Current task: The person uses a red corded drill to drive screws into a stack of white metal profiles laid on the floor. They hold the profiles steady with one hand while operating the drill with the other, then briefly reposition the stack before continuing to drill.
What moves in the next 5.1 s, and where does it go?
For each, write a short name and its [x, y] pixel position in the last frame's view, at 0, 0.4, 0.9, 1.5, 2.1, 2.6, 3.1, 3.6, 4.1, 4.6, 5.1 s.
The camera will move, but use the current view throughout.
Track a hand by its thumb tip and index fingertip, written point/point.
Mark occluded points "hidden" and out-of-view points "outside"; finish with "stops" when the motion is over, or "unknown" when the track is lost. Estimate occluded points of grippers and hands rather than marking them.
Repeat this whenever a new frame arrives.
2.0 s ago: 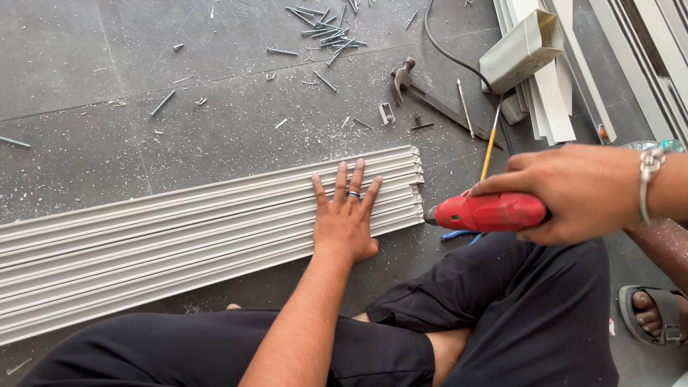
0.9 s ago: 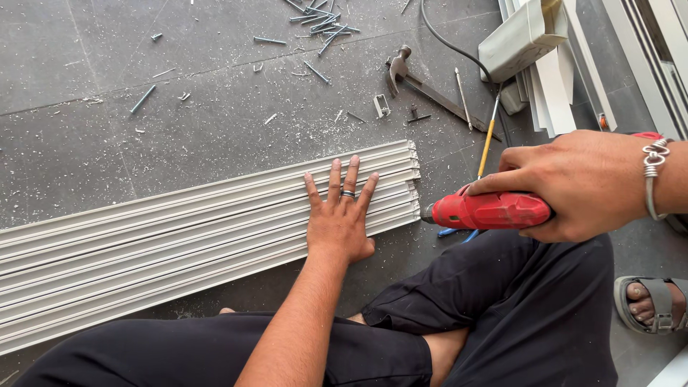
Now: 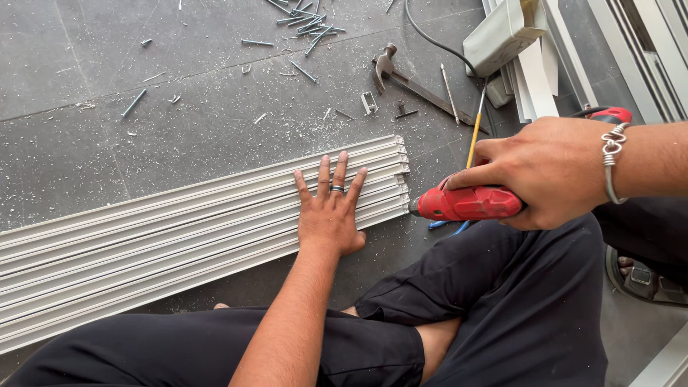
left hand: [355, 233]/[362, 170] [350, 235]/[358, 172] [359, 236]/[364, 168] [358, 231]/[363, 167] [346, 237]/[349, 167] [338, 238]/[340, 172] [341, 238]/[342, 171] [347, 236]/[345, 171] [356, 229]/[353, 159] [347, 228]/[349, 160] [346, 232]/[345, 164]
right hand: [504, 221]/[448, 184] [499, 221]/[435, 190] [521, 215]/[443, 196] [525, 211]/[446, 202] [497, 218]/[441, 177] [506, 199]/[455, 169] [517, 183]/[463, 154] [516, 166]/[464, 143] [483, 181]/[467, 154] [497, 161]/[484, 163] [502, 159]/[488, 174]

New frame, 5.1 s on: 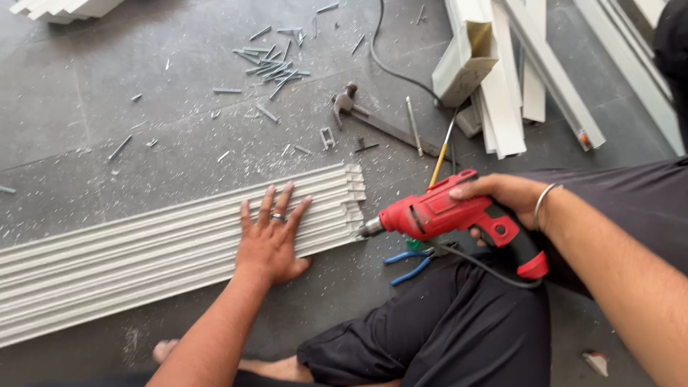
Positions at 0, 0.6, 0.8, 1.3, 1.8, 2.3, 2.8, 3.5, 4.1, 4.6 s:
left hand: [307, 264]/[307, 199] [309, 260]/[308, 197] [311, 261]/[311, 196] [315, 255]/[318, 193] [309, 239]/[311, 176] stops
right hand: [454, 194]/[450, 209] [452, 180]/[449, 195] [478, 181]/[473, 191] [431, 230]/[419, 176] [408, 207]/[400, 159] [394, 189]/[391, 146] [392, 190]/[389, 144] [394, 200]/[387, 159] [390, 202]/[377, 159] [360, 192]/[356, 163]

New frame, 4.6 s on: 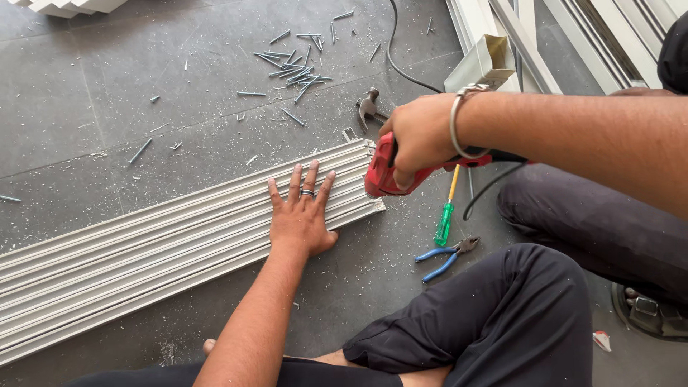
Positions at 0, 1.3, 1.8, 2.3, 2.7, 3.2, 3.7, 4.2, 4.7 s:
right hand: [409, 189]/[395, 161] [406, 183]/[400, 162] [404, 185]/[405, 168] [390, 184]/[389, 173] [432, 184]/[409, 154] [465, 175]/[440, 159] [465, 162]/[444, 168] [457, 150]/[449, 172] [456, 154]/[444, 173]

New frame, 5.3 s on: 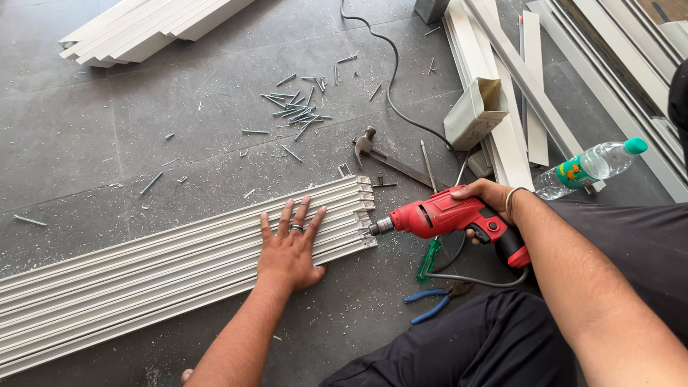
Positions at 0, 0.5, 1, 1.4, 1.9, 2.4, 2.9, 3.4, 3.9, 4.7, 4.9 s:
right hand: [448, 194]/[439, 212] [451, 196]/[446, 211] [450, 202]/[442, 172] [422, 202]/[415, 166] [421, 204]/[415, 168] [414, 217]/[405, 183] [407, 213]/[403, 173] [411, 212]/[405, 171] [408, 213]/[405, 173] [400, 218]/[399, 183] [397, 221]/[395, 187]

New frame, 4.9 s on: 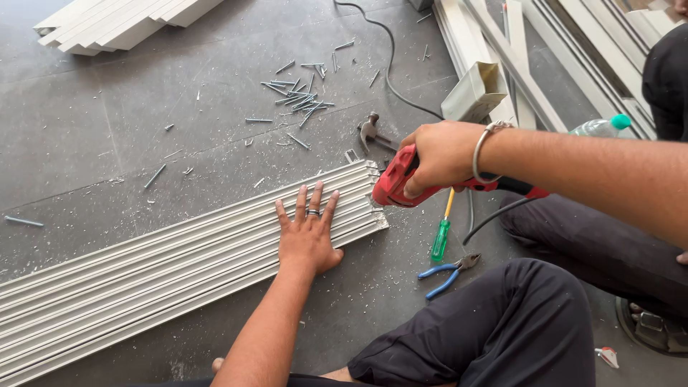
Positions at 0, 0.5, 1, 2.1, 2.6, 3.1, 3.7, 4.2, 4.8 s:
right hand: [413, 197]/[405, 167] [416, 201]/[410, 170] [412, 203]/[407, 174] [405, 207]/[388, 173] [439, 185]/[422, 164] [457, 177]/[435, 178] [446, 167]/[439, 185] [450, 174]/[435, 151] [425, 176]/[415, 145]

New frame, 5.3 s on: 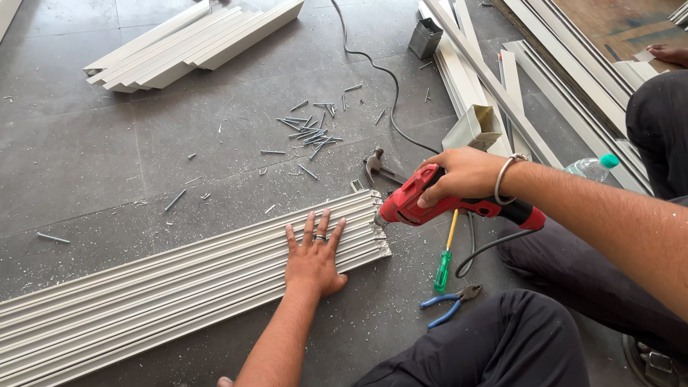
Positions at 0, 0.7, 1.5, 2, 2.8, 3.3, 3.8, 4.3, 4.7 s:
right hand: [427, 206]/[419, 180] [410, 215]/[411, 195] [407, 209]/[413, 193] [409, 211]/[415, 193] [404, 216]/[403, 189] [402, 217]/[405, 196] [404, 218]/[400, 195] [436, 201]/[436, 203] [448, 201]/[436, 210]

